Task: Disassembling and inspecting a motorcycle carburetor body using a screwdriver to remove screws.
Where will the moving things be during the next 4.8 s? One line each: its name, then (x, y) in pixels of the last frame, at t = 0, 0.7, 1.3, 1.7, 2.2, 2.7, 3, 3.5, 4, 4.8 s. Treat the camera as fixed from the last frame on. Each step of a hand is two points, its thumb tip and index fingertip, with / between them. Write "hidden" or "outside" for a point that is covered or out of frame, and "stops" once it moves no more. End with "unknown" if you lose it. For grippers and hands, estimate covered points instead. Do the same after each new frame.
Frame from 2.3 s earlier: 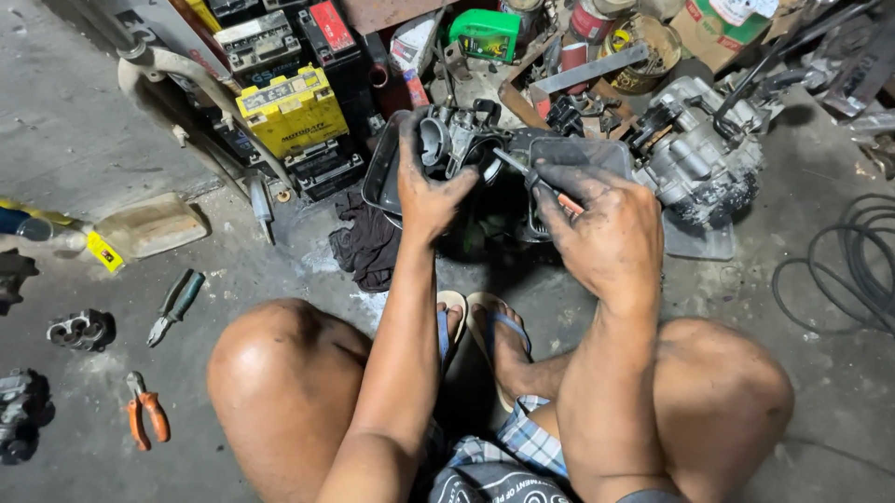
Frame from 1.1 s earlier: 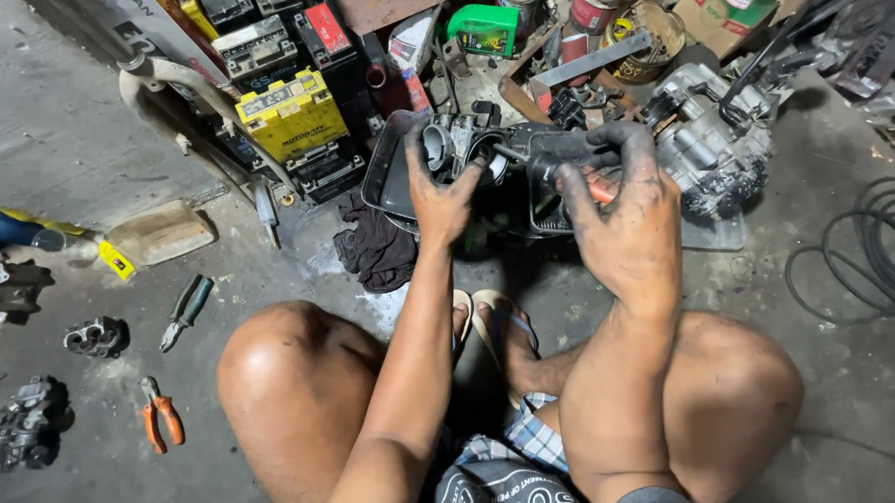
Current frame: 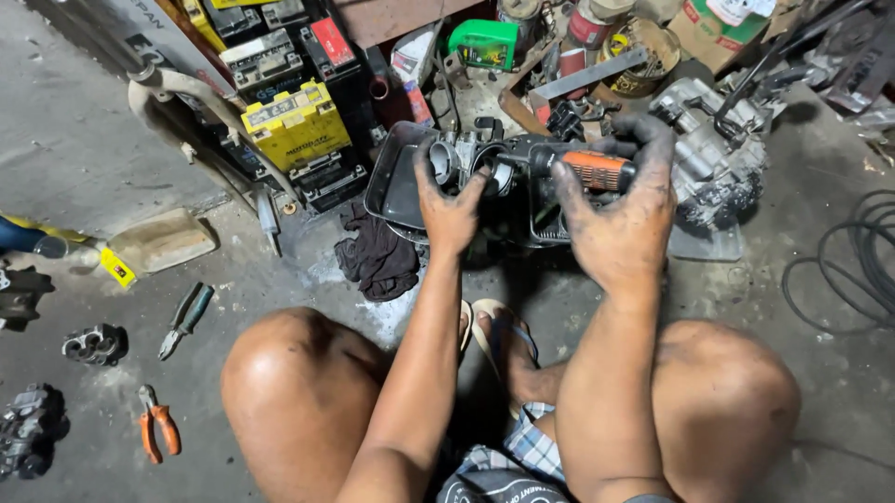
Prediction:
right hand: (564, 176)/(618, 122) (594, 146)/(607, 150) (595, 149)/(608, 151) (574, 160)/(610, 138) (572, 167)/(617, 142) (585, 155)/(618, 144) (592, 155)/(616, 147) (595, 148)/(625, 141) (597, 147)/(627, 145) (587, 160)/(618, 144)

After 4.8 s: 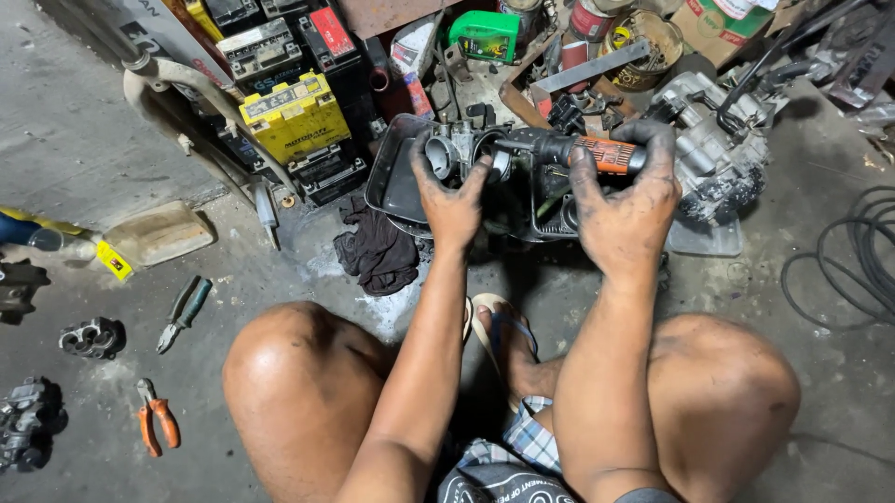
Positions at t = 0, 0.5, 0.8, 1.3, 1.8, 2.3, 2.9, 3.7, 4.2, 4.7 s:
right hand: (590, 147)/(622, 131) (610, 136)/(626, 143) (601, 138)/(617, 143) (605, 142)/(631, 140) (610, 143)/(632, 143) (593, 145)/(629, 137) (601, 147)/(635, 129) (584, 154)/(631, 131) (585, 158)/(630, 128) (612, 138)/(646, 136)

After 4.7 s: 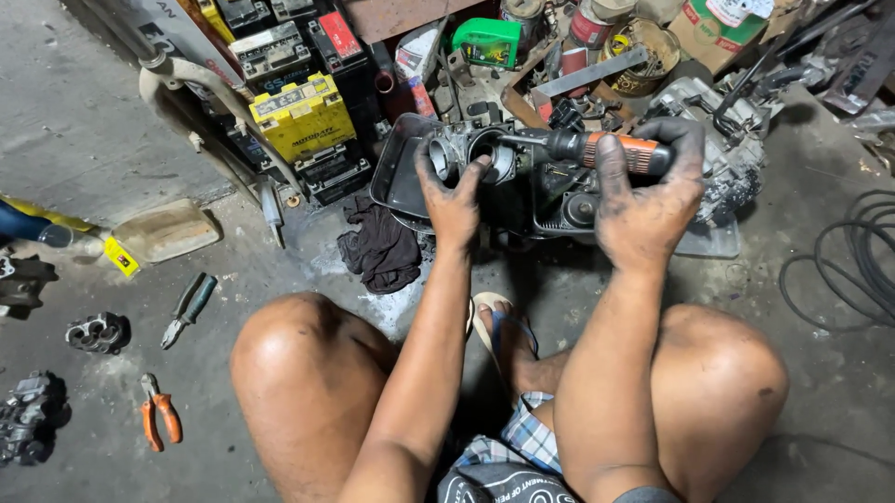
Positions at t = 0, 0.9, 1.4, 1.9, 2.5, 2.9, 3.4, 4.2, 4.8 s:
right hand: (606, 131)/(638, 130) (597, 135)/(623, 133) (584, 136)/(621, 133) (607, 136)/(629, 137) (612, 130)/(617, 139) (584, 143)/(630, 124) (584, 145)/(625, 125) (604, 134)/(639, 121) (601, 134)/(640, 127)

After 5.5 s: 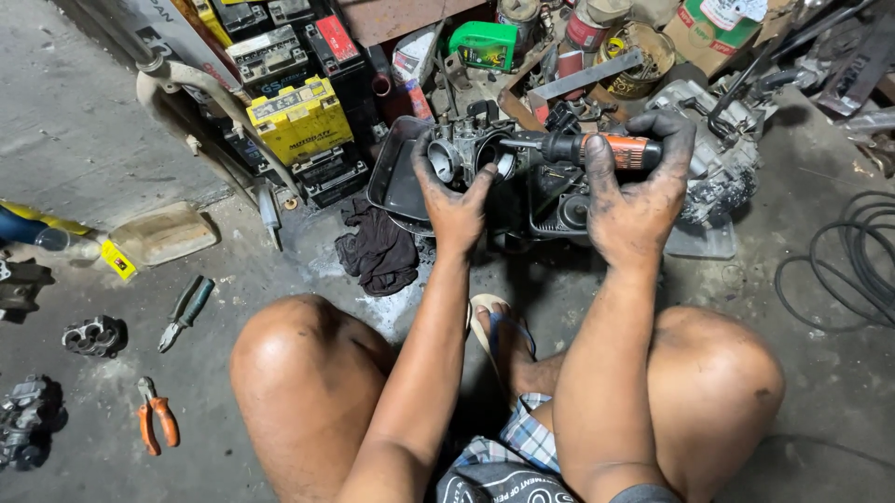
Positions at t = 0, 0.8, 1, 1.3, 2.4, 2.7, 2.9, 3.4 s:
silver metal carburetor body: (466, 151) (467, 150) (466, 150) (470, 150) (453, 146) (450, 145) (450, 142) (457, 138)
orange and black screwdriver: (580, 148) (584, 150) (582, 152) (591, 146) (614, 159) (593, 147) (546, 146) hidden
left hand: (497, 167)/(428, 135) (498, 169)/(430, 136) (498, 169)/(431, 137) (501, 169)/(433, 136) (411, 137)/(437, 124) (410, 142)/(428, 125) (409, 140)/(425, 123) (419, 136)/(425, 125)
right hand: (599, 131)/(634, 123) (593, 152)/(638, 133) (603, 143)/(635, 136) (603, 133)/(649, 113) (649, 124)/(676, 114) (564, 120)/(616, 125) (526, 149)/(558, 154) (507, 210)/(505, 210)

